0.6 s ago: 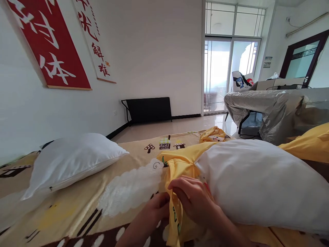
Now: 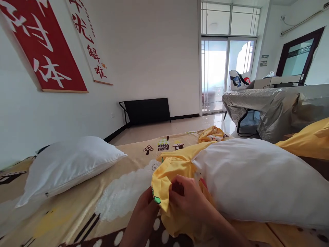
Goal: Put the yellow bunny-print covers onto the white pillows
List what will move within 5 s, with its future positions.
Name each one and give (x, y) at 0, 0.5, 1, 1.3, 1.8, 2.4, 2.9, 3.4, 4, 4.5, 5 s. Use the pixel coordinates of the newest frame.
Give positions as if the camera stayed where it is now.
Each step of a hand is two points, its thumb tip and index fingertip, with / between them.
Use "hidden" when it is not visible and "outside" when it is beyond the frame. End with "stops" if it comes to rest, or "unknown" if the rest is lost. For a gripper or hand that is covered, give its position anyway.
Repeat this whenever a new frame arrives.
yellow bunny-print pillowcase: (175, 178) (174, 180) (171, 180) (171, 178) (165, 179) (163, 180) (169, 190) (178, 193) (176, 191) (176, 195) (175, 183)
left hand: (168, 195)/(168, 183) (167, 198)/(166, 195) (166, 196)/(165, 190) (163, 196)/(164, 193) (146, 187)/(147, 178) (134, 184)/(137, 171) (154, 190)/(158, 179) (168, 188)/(169, 190) (165, 182)/(164, 193) (162, 192)/(166, 188) (166, 191)/(160, 196)
right hand: (167, 193)/(169, 196) (169, 184)/(173, 190) (169, 185)/(172, 190) (168, 188)/(171, 194) (162, 200)/(164, 201) (164, 204)/(169, 207) (171, 190)/(175, 198) (167, 192)/(172, 195) (169, 185)/(172, 188) (168, 183)/(172, 188) (163, 192)/(163, 197)

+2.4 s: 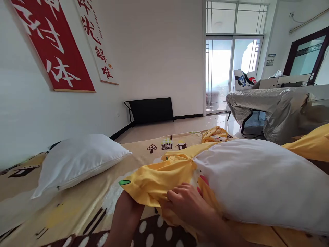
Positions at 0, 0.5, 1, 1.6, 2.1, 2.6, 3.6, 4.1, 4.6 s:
yellow bunny-print pillowcase: (167, 178) (174, 188) (182, 191) (181, 189) (181, 193) (180, 181) (169, 197) (171, 195) (168, 207)
left hand: (140, 180)/(142, 168) (159, 187)/(163, 177) (173, 186)/(173, 187) (170, 180)/(168, 191) (167, 189)/(171, 185) (171, 189)/(165, 193) (147, 191)/(145, 194) (126, 181)/(131, 174) (125, 189)/(125, 187)
right hand: (168, 201)/(173, 204) (176, 187)/(179, 196) (172, 189)/(176, 193) (174, 183)/(177, 186) (173, 180)/(177, 186) (168, 189)/(168, 194) (190, 199)/(188, 190) unknown

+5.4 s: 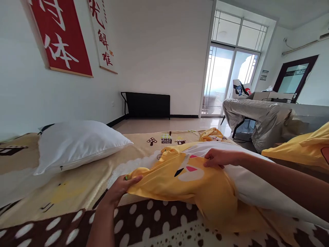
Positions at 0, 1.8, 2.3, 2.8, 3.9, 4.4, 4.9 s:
yellow bunny-print pillowcase: (188, 180) (179, 186) (180, 185) (181, 188) (176, 185) (191, 155) (200, 163)
white pillow: (252, 178) (252, 178) (252, 178) (252, 178) (252, 178) (265, 154) (274, 165)
left hand: (146, 177)/(144, 179) (134, 168)/(139, 164) (134, 173)/(137, 169) unknown
right hand: (203, 169)/(211, 170) (221, 215)/(223, 213) (203, 190)/(204, 190) (206, 177)/(208, 180) (211, 142)/(211, 139) (236, 158)/(233, 157) (244, 184)/(241, 175)

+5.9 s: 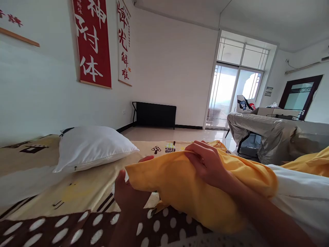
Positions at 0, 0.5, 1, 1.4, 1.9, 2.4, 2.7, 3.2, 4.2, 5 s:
yellow bunny-print pillowcase: (203, 187) (202, 191) (204, 193) (211, 194) (209, 198) (208, 193) (210, 193) (211, 194) (210, 195) (205, 190)
right hand: (188, 153)/(188, 160) (184, 161)/(182, 162) (178, 171)/(175, 171) (174, 180)/(173, 185) (172, 182)/(181, 185) (181, 164)/(194, 168) (182, 165)/(195, 168) (183, 164)/(196, 167) (179, 168)/(193, 173) (186, 163)/(195, 171)

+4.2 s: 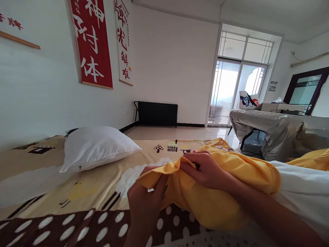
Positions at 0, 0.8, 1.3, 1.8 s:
yellow bunny-print pillowcase: (212, 193) (207, 188) (208, 196) (211, 198)
left hand: (167, 172)/(165, 173) (147, 166)/(146, 177) (155, 170)/(148, 176) (160, 176)/(159, 182)
right hand: (179, 166)/(194, 171) (186, 161)/(196, 169) (177, 168)/(172, 170) (178, 169)/(172, 170)

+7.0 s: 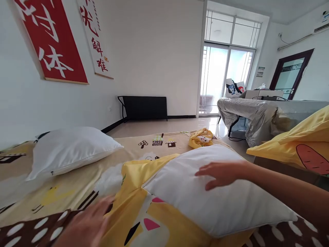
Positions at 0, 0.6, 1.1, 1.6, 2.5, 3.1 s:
yellow bunny-print pillowcase: (144, 206) (133, 176) (144, 184) (148, 172) (153, 182) hidden
white pillow: (216, 191) (210, 182) (218, 194) (211, 178) (225, 196) (198, 182)
left hand: (120, 214)/(135, 200) (172, 159)/(169, 159) (182, 168)/(186, 167) (185, 144)/(187, 142) outside/(172, 220) unknown
right hand: (204, 188)/(192, 174) (181, 175)/(180, 169) (185, 172)/(184, 174) (191, 140)/(192, 144) (215, 150)/(216, 143) (217, 144)/(217, 146)

